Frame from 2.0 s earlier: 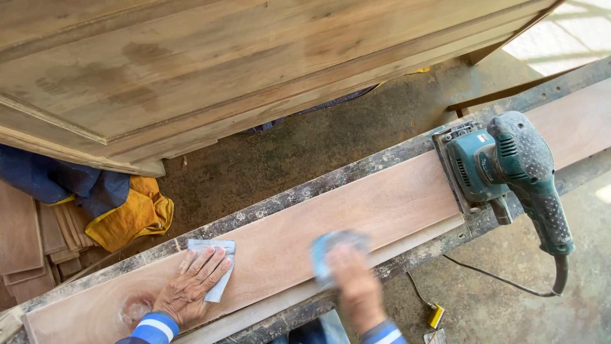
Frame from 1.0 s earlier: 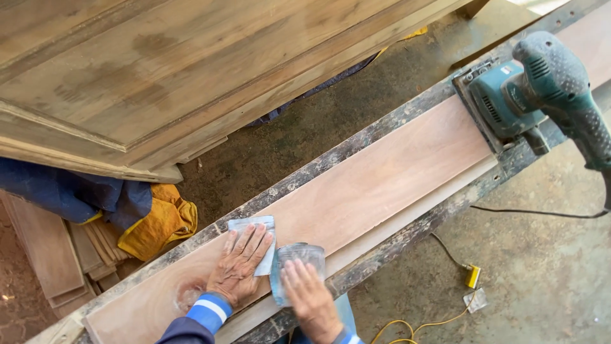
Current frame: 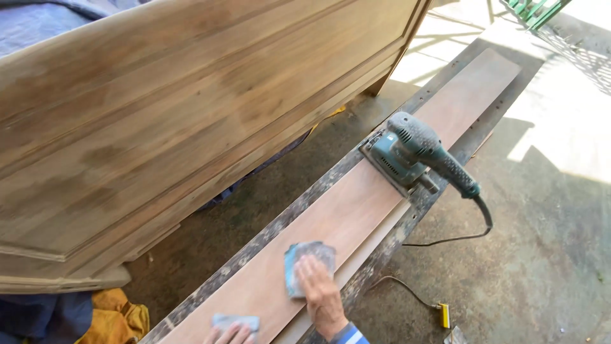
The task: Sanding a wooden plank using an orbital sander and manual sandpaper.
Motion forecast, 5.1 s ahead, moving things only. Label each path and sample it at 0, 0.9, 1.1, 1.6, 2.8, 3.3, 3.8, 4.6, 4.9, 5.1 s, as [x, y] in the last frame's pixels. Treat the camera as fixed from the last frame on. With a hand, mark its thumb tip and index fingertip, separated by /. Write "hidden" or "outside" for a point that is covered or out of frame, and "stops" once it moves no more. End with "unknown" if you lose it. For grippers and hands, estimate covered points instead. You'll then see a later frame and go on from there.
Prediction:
folded blue-grey sandpaper: [309, 267] [368, 181] [363, 198] [238, 309] [256, 283] [213, 335] [252, 332] [278, 327] [266, 316] [295, 286]
pale blue sandpaper sheet: hidden [323, 238] [311, 237] outside outside outside outside outside outside outside
right hand: [314, 271]/[310, 254] [369, 193]/[361, 178] [362, 213]/[354, 195] [243, 318]/[230, 304] [264, 295]/[249, 281] [228, 340]/[204, 326] outside/[254, 319] [276, 335]/[269, 324] [278, 321]/[271, 301] [301, 299]/[289, 284]

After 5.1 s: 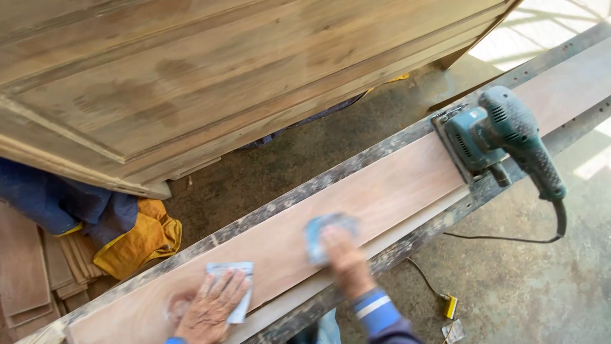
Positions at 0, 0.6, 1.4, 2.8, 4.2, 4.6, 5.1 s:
folded blue-grey sandpaper: [331, 237] [439, 189] [477, 191] [332, 197] [329, 253] [349, 247] [422, 213]
pale blue sandpaper sheet: [230, 289] [349, 236] [421, 176] [183, 299] [95, 335] [192, 319] [277, 280]
left hand: [234, 313]/[247, 281] [354, 256]/[368, 229] [415, 194]/[431, 171] [218, 301]/[193, 280] [137, 339]/[109, 316] [208, 340]/[210, 306] [277, 301]/[293, 274]
right hand: [334, 250]/[327, 234] [436, 205]/[430, 185] [477, 197]/[482, 186] [325, 224]/[319, 199] [318, 274]/[309, 255] [338, 262]/[336, 245] [414, 224]/[408, 207]

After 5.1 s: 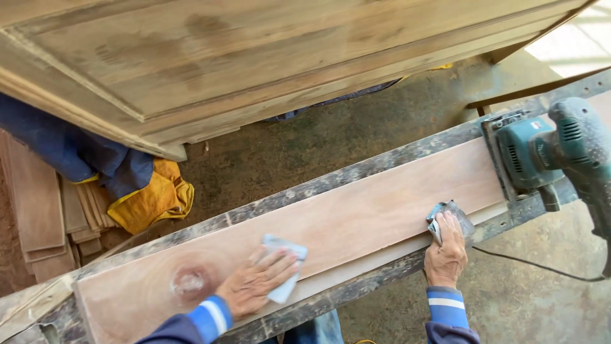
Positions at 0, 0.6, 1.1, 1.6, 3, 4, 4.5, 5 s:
folded blue-grey sandpaper: [450, 221] [493, 194] [435, 175] [446, 169] [172, 275] [213, 288] [132, 323] [195, 255]
pale blue sandpaper sheet: [284, 266] [338, 230] [301, 214] [239, 245] outside outside outside outside
left hand: [281, 287]/[301, 263] [334, 248]/[356, 223] [314, 241]/[316, 206] [268, 262]/[252, 233] [125, 340]/outside outside/[139, 337] outside outside
right hand: [437, 232]/[435, 212] [487, 209]/[493, 188] [417, 194]/[420, 172] [427, 199]/[424, 167] [182, 294]/[153, 298] [231, 300]/[203, 310] [168, 335]/outside [212, 276]/[187, 273]

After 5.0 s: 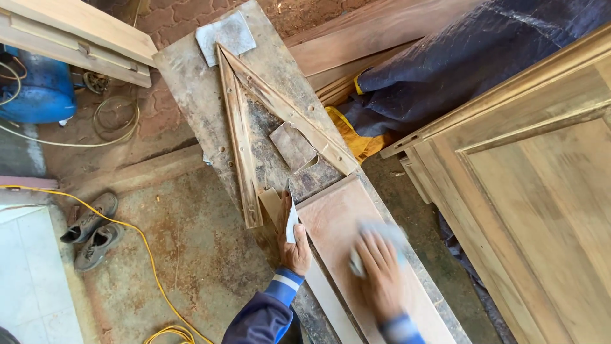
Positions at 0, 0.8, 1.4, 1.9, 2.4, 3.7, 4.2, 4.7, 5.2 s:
folded blue-grey sandpaper: [379, 247] [368, 192] [381, 259] outside outside outside [391, 320] [360, 280] [347, 271]
pale blue sandpaper sheet: [290, 214] [314, 200] [312, 194] outside [411, 299] [322, 201] [303, 198] [284, 202] [282, 205]
left hand: [300, 226]/[293, 205] [332, 224]/[324, 192] [330, 222]/[326, 188] outside [418, 320]/[441, 315] [340, 223]/[337, 194] [310, 209]/[303, 184] [289, 211]/[285, 187] [285, 215]/[282, 186]
right hand: [357, 263]/[362, 242] [356, 217]/[359, 188] [368, 285]/[367, 249] outside outside outside [375, 336]/[371, 315] [346, 295]/[341, 275] [331, 285]/[325, 263]

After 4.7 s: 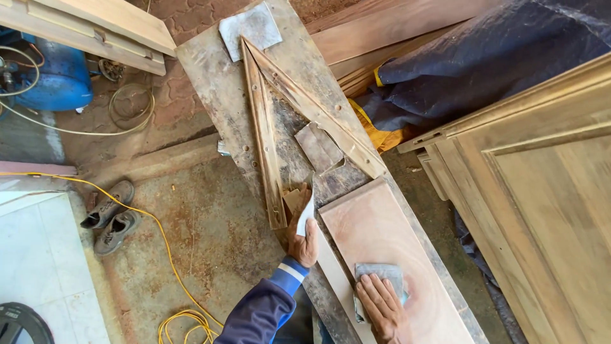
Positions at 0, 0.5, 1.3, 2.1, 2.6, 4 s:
folded blue-grey sandpaper: [380, 288] [367, 279] outside outside outside outside
pale blue sandpaper sheet: [305, 208] [304, 212] [335, 202] outside outside outside
left hand: [311, 218]/[307, 193] [308, 223]/[304, 192] [341, 227]/[342, 200] outside outside outside
right hand: [366, 301]/[361, 282] [350, 292]/[345, 269] outside outside outside outside

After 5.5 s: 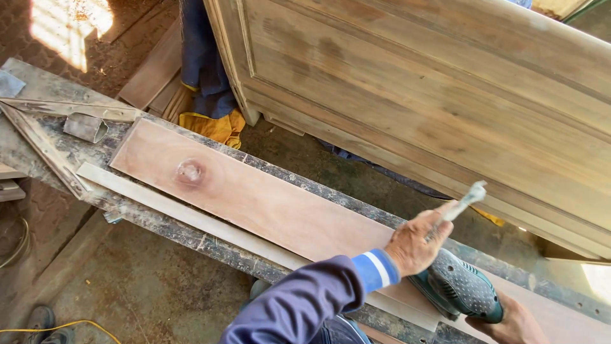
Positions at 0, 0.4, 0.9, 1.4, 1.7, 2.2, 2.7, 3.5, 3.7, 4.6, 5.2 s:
teal orbital sander: [453, 282] [459, 280] [428, 262] [383, 237] [361, 226] [338, 216] [324, 210] [285, 194] [276, 191] [234, 174] [197, 158]
folded blue-grey sandpaper: [460, 206] [490, 229] [448, 211] [391, 185] [364, 174] [338, 162] [322, 156] [279, 139] [268, 134] [224, 118] [186, 102]
pale blue sandpaper sheet: [460, 206] [490, 229] [448, 211] [391, 185] [364, 174] [338, 162] [322, 156] [279, 139] [268, 134] [224, 118] [186, 102]
left hand: [452, 225]/[456, 203] [471, 249]/[481, 221] [431, 226]/[438, 202] [380, 198]/[383, 180] [353, 185]/[355, 169] [328, 174]/[329, 158] [312, 169]/[313, 152] [270, 154]/[270, 139] [260, 149]/[260, 135] [214, 131]/[217, 118] [176, 116]/[180, 104]
right hand: [468, 318]/[476, 285] [467, 308]/[470, 274] [441, 289]/[442, 259] [397, 262]/[397, 237] [375, 251]/[376, 228] [353, 238]/[355, 218] [341, 232]/[342, 212] [303, 215]/[306, 196] [295, 213]/[298, 193] [255, 195]/[259, 173] [217, 179]/[223, 156]

